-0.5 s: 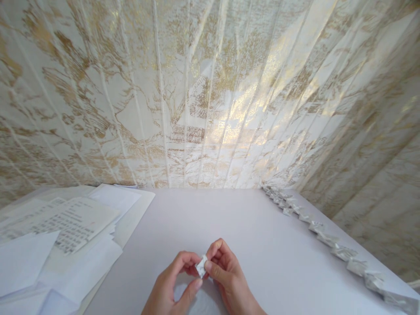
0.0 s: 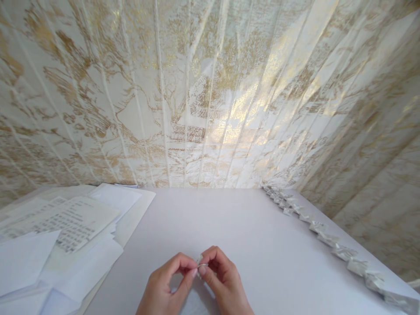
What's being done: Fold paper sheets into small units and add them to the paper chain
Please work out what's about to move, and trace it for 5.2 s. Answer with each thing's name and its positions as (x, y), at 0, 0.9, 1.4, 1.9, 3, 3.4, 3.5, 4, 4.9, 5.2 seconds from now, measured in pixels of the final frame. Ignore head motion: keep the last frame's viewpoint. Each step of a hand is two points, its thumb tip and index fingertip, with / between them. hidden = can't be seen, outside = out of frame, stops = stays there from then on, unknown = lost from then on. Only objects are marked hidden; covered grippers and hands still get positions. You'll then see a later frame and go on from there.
left hand: (197, 268)/(196, 276) (198, 268)/(193, 263) (198, 266)/(199, 267) (194, 259)/(196, 271) (202, 269)/(195, 284) (200, 268)/(192, 287) (200, 268)/(194, 287) (200, 272)/(199, 287) (193, 270)/(194, 279) (193, 263)/(193, 272)
right hand: (200, 268)/(203, 270) (201, 269)/(203, 263) (203, 264)/(211, 278) (205, 274)/(195, 270) (200, 267)/(206, 275) (198, 273)/(205, 272) (197, 275)/(203, 264) (198, 269)/(204, 275) (200, 265)/(200, 272) (209, 254)/(211, 260)

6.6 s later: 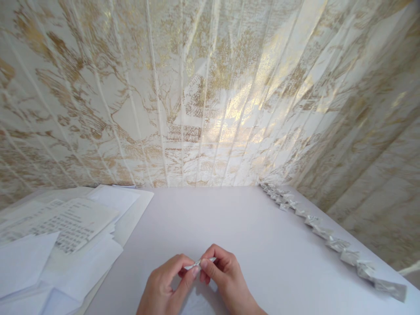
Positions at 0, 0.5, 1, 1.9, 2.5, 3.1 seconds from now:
small folded paper boat: (198, 263) (196, 253) (199, 260) (194, 267) stops
left hand: (199, 267)/(200, 283) (194, 260)/(196, 259) (196, 268)/(201, 251) (195, 261)/(198, 259) (199, 273)/(199, 259) (196, 273)/(200, 264)
right hand: (200, 259)/(203, 271) (209, 247)/(207, 253) (204, 251)/(199, 257) (202, 264)/(195, 263) (205, 265)/(201, 271) (206, 266)/(196, 265)

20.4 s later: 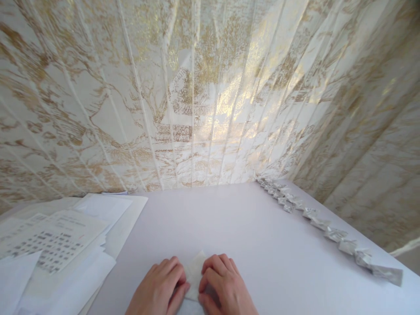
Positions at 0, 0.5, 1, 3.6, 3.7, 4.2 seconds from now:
partly folded white paper sheet: (194, 275) (196, 275) (196, 276) (197, 264) (192, 264) (191, 267)
left hand: (184, 282)/(182, 294) (179, 278)/(185, 287) (180, 278)/(186, 286) (185, 279)/(191, 265) (185, 288)/(190, 267) (178, 285)/(191, 269)
right hand: (205, 296)/(201, 292) (203, 297)/(201, 298) (203, 298)/(197, 295) (217, 272)/(189, 260) (215, 277)/(190, 266) (217, 276)/(193, 273)

